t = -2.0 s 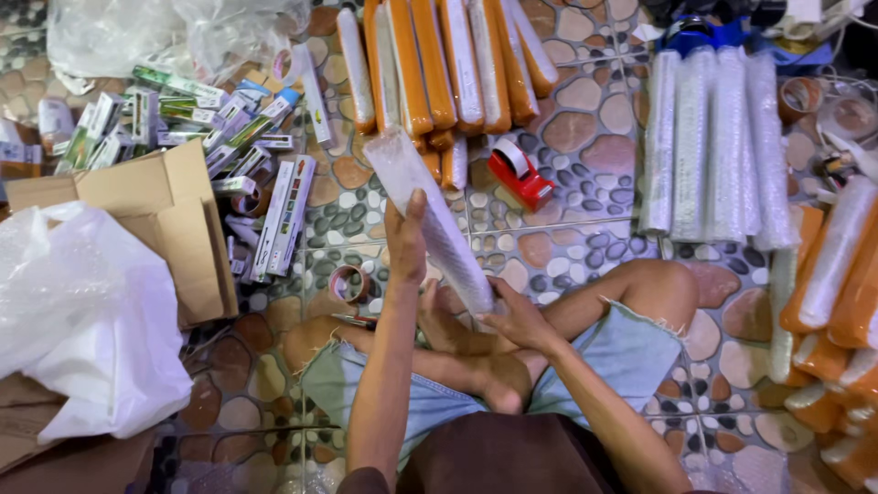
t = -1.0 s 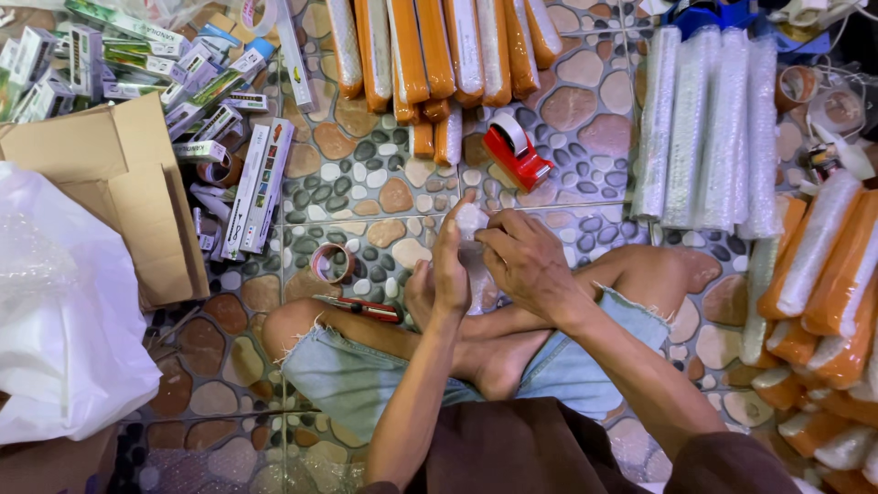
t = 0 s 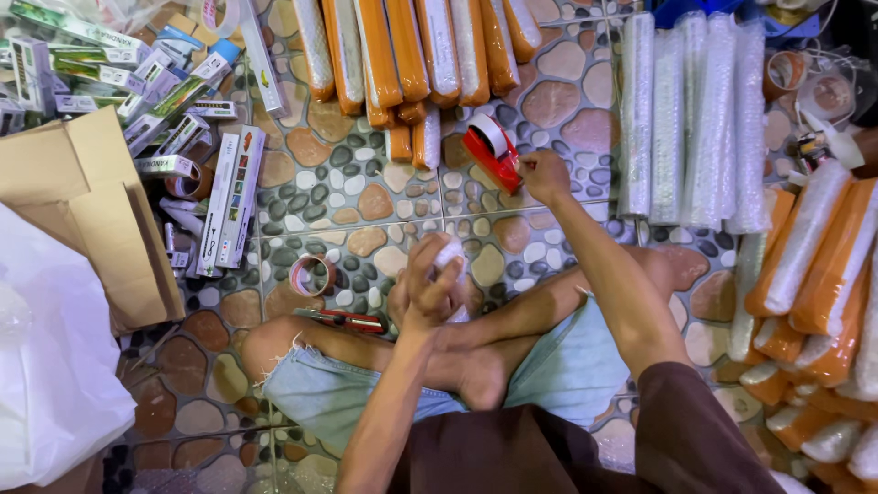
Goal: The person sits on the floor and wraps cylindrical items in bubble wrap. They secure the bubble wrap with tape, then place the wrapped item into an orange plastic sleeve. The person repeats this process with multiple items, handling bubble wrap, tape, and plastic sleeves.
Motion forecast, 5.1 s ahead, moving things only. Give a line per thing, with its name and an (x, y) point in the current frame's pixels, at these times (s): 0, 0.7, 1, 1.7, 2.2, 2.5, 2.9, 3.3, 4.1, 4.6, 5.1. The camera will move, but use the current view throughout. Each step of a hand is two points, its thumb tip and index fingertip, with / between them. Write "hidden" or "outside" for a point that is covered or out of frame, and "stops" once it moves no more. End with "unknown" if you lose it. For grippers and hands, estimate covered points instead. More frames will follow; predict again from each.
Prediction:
long bubble-wrapped package: (451, 274) (448, 262) (448, 272) (427, 273) (442, 263) (435, 262) (443, 261) (420, 268) (459, 250) (444, 270) (447, 258)
left hand: (453, 265)/(462, 261) (445, 249)/(426, 230) (432, 259)/(441, 228) (427, 242)/(403, 219) (470, 237)/(428, 213) (448, 234)/(418, 211) (455, 235)/(421, 208) (438, 255)/(395, 223) (455, 289)/(426, 227) (431, 258)/(433, 263) (438, 247)/(445, 212)
right hand: (516, 166)/(518, 160) (486, 215)/(490, 223) (438, 253)/(471, 253) (516, 168)/(517, 163) (538, 186)/(550, 184) (535, 194)/(543, 196) (416, 234)/(453, 248) (433, 306)/(450, 271) (441, 275)/(458, 253) (461, 300)/(469, 264) (470, 263)/(467, 252)

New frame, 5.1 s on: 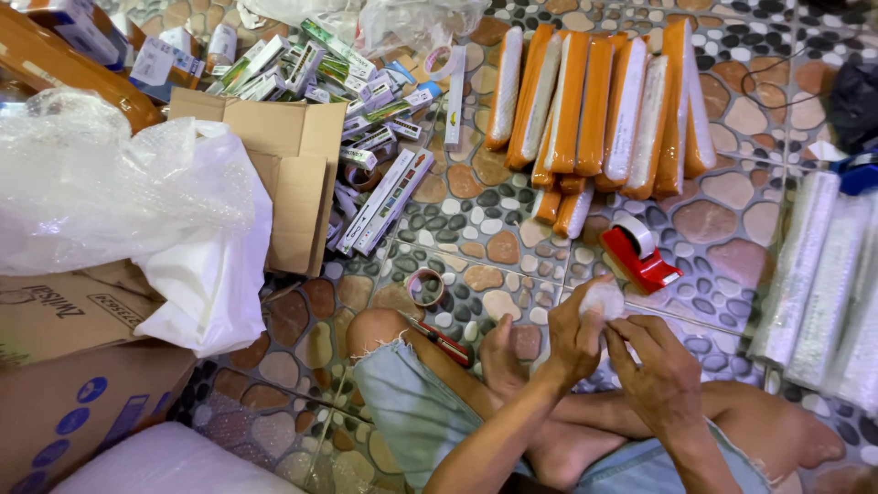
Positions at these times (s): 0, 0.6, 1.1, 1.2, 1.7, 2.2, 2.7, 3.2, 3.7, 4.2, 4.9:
long bubble-wrapped package: (593, 318) (583, 322) (561, 324) (561, 320) (562, 316) (577, 316) (589, 333) (556, 320) (562, 317) (590, 323) (535, 304)
left hand: (594, 305)/(606, 278) (590, 291)/(606, 277) (556, 296)/(569, 289) (574, 317)/(569, 294) (564, 302)/(558, 305) (597, 316)/(585, 312) (593, 340)/(606, 309) (582, 310)/(552, 273) (582, 307)/(564, 280) (608, 318)/(579, 276) (506, 260)/(495, 248)
right hand: (612, 332)/(612, 321) (615, 305)/(614, 288) (643, 277)/(662, 267) (639, 281)/(657, 276) (657, 315)/(668, 322) (587, 297)/(600, 315) (609, 328)/(599, 301) (642, 283)/(649, 278) (645, 331)/(663, 340) (582, 309)/(623, 321) (575, 360)/(592, 330)

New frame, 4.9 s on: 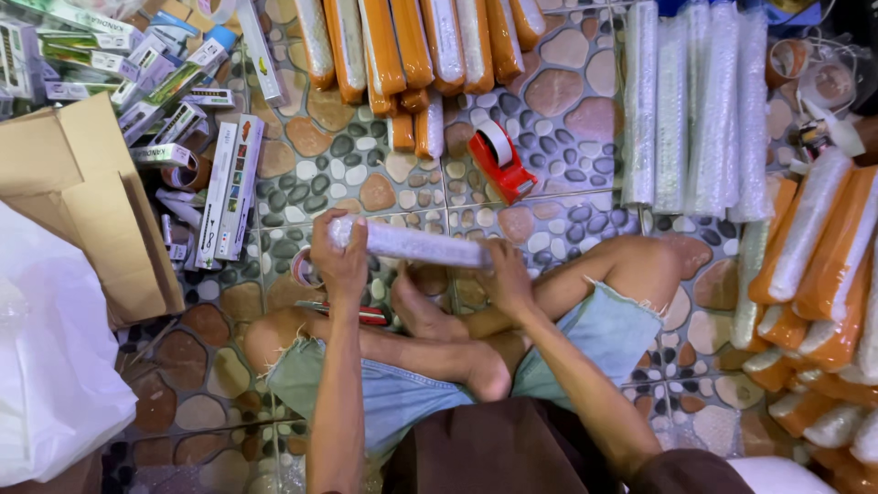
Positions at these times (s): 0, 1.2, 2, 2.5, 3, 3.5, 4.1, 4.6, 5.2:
long bubble-wrapped package: (414, 244) (464, 226) (464, 226) (468, 230) (469, 226) (428, 211) (430, 250) (383, 230) (366, 223)
orange packing tape roll: (307, 268) (359, 262) (451, 309) (330, 242) (354, 242) (362, 246) (442, 260) (427, 256) (467, 274)
left hand: (361, 216)/(345, 207) (378, 282)/(367, 285) (452, 333)/(436, 319) (361, 248)/(347, 232) (379, 238)/(377, 227) (335, 217)/(332, 192) (413, 257)/(426, 222) (296, 190)/(353, 182) (281, 192)/(310, 189)
right hand: (477, 276)/(481, 242) (485, 263)/(491, 224) (467, 294)/(469, 292) (569, 203)/(572, 205) (568, 194)/(581, 189) (494, 216)/(499, 236) (442, 261)/(452, 265) (419, 257)/(431, 251) (451, 267)/(479, 273)

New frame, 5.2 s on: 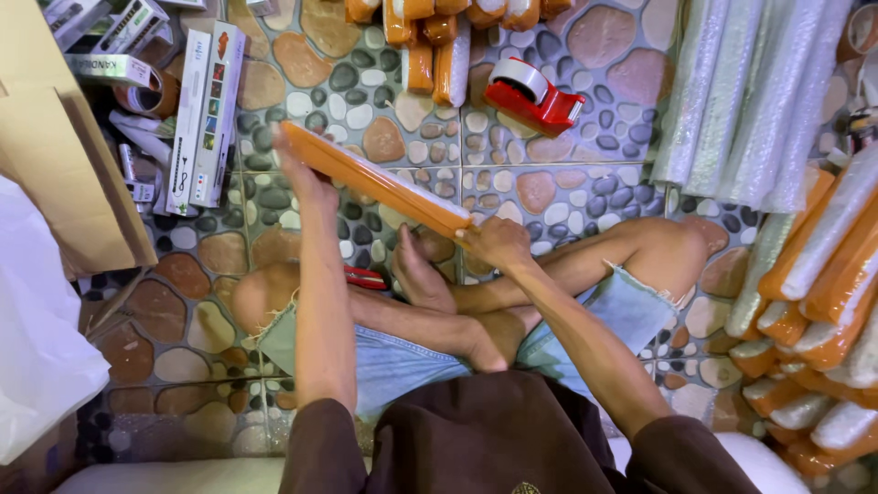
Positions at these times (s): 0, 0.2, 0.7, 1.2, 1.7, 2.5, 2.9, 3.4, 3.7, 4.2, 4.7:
long bubble-wrapped package: (373, 178) (387, 180) (372, 202) (493, 107) (546, 214) (400, 252) (400, 252) (400, 252) (400, 252) (400, 252) (425, 208)
orange packing tape roll: (480, 244) (484, 250) (505, 258) (474, 275) (386, 181) (341, 222) (342, 219) (360, 214) (318, 233) (272, 205) (313, 195)
red utility knife: (359, 277) (359, 277) (359, 277) (359, 277) (359, 277) (359, 277) (333, 265) (398, 238) (368, 232) (354, 245) (372, 278)
left hand: (270, 128)/(304, 126) (361, 135)/(355, 138) (286, 124)/(311, 124) (505, 212)/(471, 173) (439, 198)/(415, 170) (370, 188)/(354, 189) (388, 195)/(354, 190) (370, 201)/(356, 191) (339, 202)/(335, 205) (287, 195)/(278, 195) (359, 186)/(326, 173)
right hand: (459, 231)/(487, 238) (463, 237)/(473, 243) (487, 249)/(512, 256) (470, 268)/(484, 277) (485, 215)/(482, 185) (399, 240)/(388, 220) (357, 275)/(364, 263) (405, 262)/(396, 231) (377, 257)/(368, 227) (364, 274)/(351, 244) (505, 211)/(507, 169)

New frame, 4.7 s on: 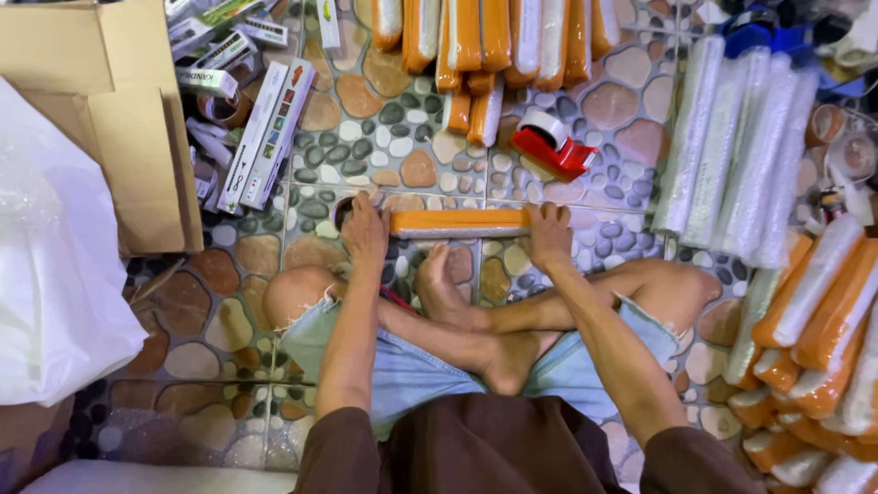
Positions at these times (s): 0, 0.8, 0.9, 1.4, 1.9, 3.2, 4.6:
long bubble-wrapped package: (464, 222) outside outside (541, 16) stops
long bubble-wrapped package: (690, 136) (690, 136) (690, 136) (681, 118) (475, 218) (535, 206) (499, 201)
orange packing tape roll: (350, 214) (343, 218) (341, 220) (348, 215) (362, 227) (475, 290) (354, 184)
left hand: (391, 211)/(365, 195) (371, 205)/(357, 191) (372, 208)/(358, 191) (376, 210)/(338, 187) (427, 137)/(401, 128) (455, 314)/(459, 315) (389, 192)/(392, 170)
right hand: (522, 245)/(526, 208) (515, 54)/(549, 23) (521, 54)/(552, 24) (633, 177)/(657, 177) (537, 294)/(530, 261) (500, 299)/(481, 249) (593, 205)/(602, 211)

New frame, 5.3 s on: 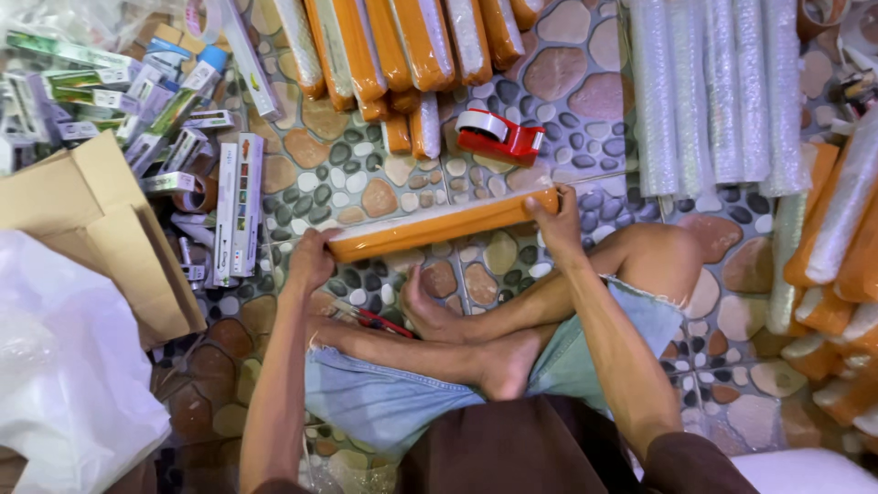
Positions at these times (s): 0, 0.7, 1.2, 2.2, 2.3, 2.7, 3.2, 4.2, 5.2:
long bubble-wrapped package: (442, 224) (378, 263) (349, 233) (340, 240) (354, 254) (401, 212) (336, 233) (425, 225) (351, 235)
orange packing tape roll: (327, 250) (376, 267) (351, 239) (469, 239) (509, 236) (374, 168) (466, 272) (503, 272) (471, 274)
left hand: (327, 250)/(343, 233) (325, 263)/(329, 217) (255, 181)/(301, 180) (450, 244)/(461, 211) (486, 284)/(488, 230) (329, 130)/(350, 110) (217, 219)/(246, 203) (437, 263)/(405, 171) (267, 201)/(248, 211)
right hand: (527, 199)/(549, 184) (409, 231)/(412, 212) (343, 234)/(373, 230) (483, 241)/(482, 236) (510, 233)/(548, 242) (382, 120)/(383, 123) (447, 270)/(474, 277) (522, 243)/(537, 254) (459, 260)/(485, 269)

